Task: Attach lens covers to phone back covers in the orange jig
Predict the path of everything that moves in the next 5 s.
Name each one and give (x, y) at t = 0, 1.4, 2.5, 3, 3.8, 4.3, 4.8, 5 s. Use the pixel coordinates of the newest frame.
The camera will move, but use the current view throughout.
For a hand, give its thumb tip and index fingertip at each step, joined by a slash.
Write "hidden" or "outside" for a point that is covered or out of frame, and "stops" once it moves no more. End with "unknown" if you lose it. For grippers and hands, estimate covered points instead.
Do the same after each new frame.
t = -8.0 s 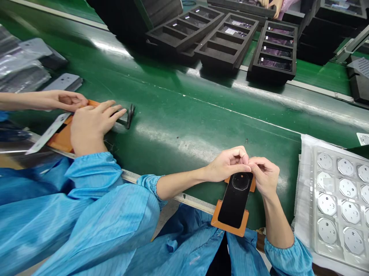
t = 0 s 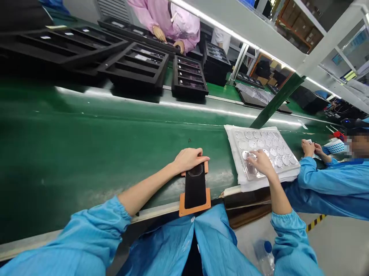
round white lens cover: (250, 159) (188, 165) (190, 171) hidden hidden (193, 166) stops
white phone back cover: hidden (62, 97) hidden (100, 66) (192, 162) (188, 155) (193, 153) (192, 154)
left hand: (209, 157)/(200, 159) (195, 155)/(194, 160) unknown
right hand: (249, 158)/(250, 154) (192, 170)/(188, 164) (191, 167)/(189, 159) unknown

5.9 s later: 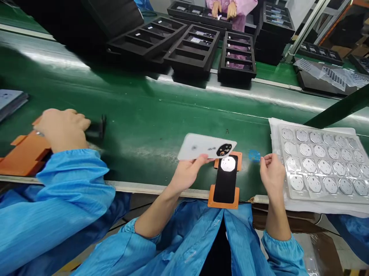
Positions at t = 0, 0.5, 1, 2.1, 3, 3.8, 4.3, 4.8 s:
white phone back cover: (206, 147) (225, 177) (224, 177) (225, 175) (247, 172) (246, 153) (274, 104) (274, 104)
left hand: (207, 155)/(215, 148) (218, 179)/(231, 172) (217, 176)/(225, 168) (216, 182)/(226, 172) (244, 176)/(245, 173) (227, 167)/(226, 161) (217, 199)/(241, 189) (224, 201)/(242, 188)
right hand: (261, 159)/(261, 159) (239, 178)/(229, 170) (238, 176)/(229, 168) (238, 188)/(229, 168) (257, 170)/(258, 169) (239, 159)/(243, 152) (236, 127)/(241, 127) (311, 152)/(310, 149)

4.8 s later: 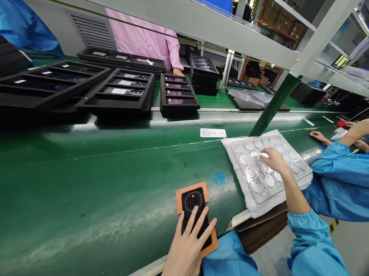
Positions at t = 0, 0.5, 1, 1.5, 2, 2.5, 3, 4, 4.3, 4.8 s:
round white lens cover: (262, 166) (255, 157) (195, 201) (194, 201) (196, 200) (194, 203) (193, 204) (193, 204) (195, 205) (192, 200)
left hand: (203, 247)/(217, 218) (212, 252)/(217, 219) (202, 243)/(196, 217) (202, 239)/(196, 210) (203, 241)/(197, 207) (193, 185)/(197, 178) (195, 201)/(196, 186) (195, 202)/(196, 186) (194, 201)/(197, 186) (193, 196)/(197, 183)
right hand: (260, 156)/(259, 153) (255, 158)/(254, 154) (192, 193)/(200, 199) (204, 199)/(203, 196) (202, 207)/(196, 203) (192, 190)/(192, 187) (196, 194)/(194, 189) (196, 194)/(194, 188) (197, 194)/(194, 188) (197, 191)/(190, 187)

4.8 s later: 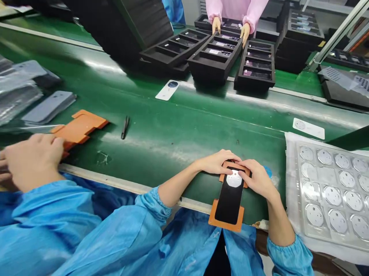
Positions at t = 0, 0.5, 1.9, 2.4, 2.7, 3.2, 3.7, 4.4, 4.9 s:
white phone back cover: (167, 90) (167, 90) (191, 94) (193, 93) (202, 101) (239, 134) (252, 169) (246, 160) (251, 162)
left hand: (236, 176)/(243, 165) (237, 176)/(243, 165) (186, 92)/(183, 89) (188, 90)/(185, 88) unknown
right hand: (240, 172)/(236, 165) (240, 172)/(235, 165) (239, 175)/(234, 171) (238, 174)/(233, 169) (239, 175)/(233, 169) (253, 163)/(261, 148) (242, 174)/(241, 175) (250, 161)/(249, 159) (254, 161)/(250, 160)

